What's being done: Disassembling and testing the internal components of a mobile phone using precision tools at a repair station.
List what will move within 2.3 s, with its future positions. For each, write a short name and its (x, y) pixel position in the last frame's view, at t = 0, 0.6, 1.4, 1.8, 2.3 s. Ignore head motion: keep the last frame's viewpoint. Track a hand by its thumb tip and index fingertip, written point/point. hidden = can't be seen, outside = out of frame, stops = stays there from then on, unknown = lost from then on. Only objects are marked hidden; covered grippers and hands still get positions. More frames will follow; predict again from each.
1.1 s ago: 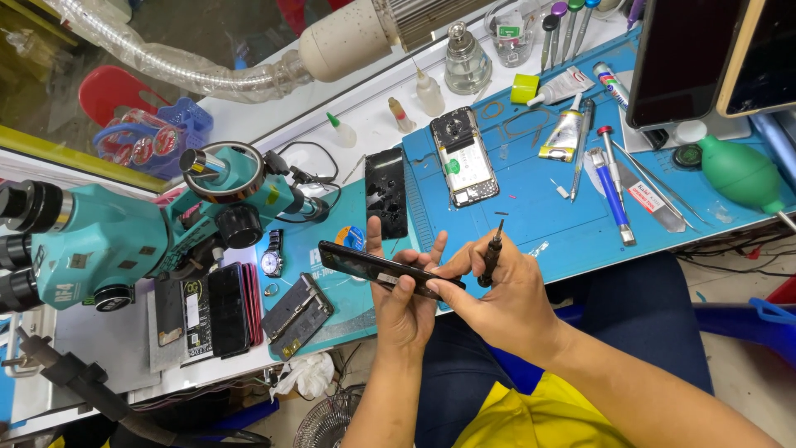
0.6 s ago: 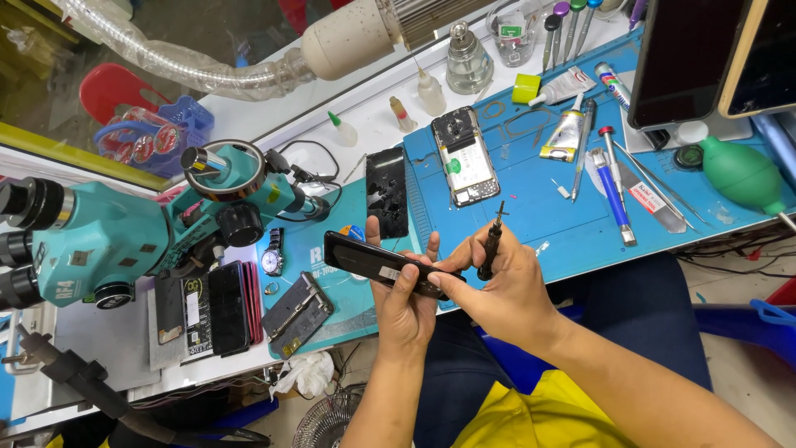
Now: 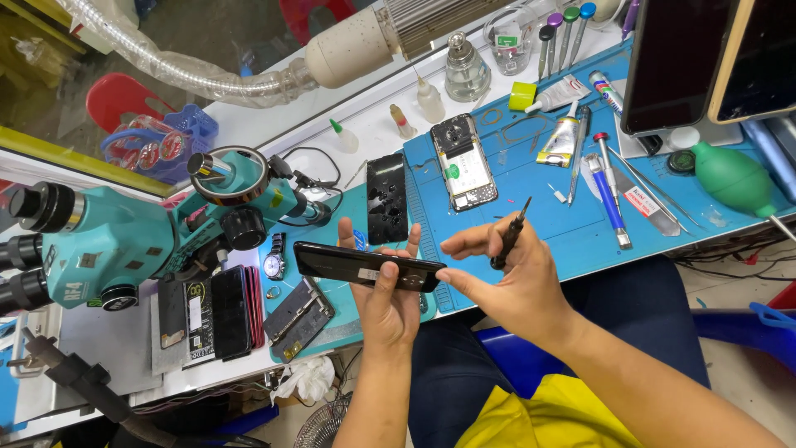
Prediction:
black smartphone body: (368, 266) (371, 268) (407, 277) (398, 254) (402, 250)
black precision screwdriver: (510, 236) (501, 251) (495, 233) (504, 218) (489, 227)
left hand: (396, 263)/(344, 221) (415, 269)/(354, 216) (412, 249)/(417, 233) (363, 264)/(352, 223) (389, 265)/(384, 219)
right hand: (437, 272)/(488, 258) (441, 273)/(488, 273) (449, 278)/(482, 249) (462, 263)/(491, 239) (458, 267)/(483, 239)

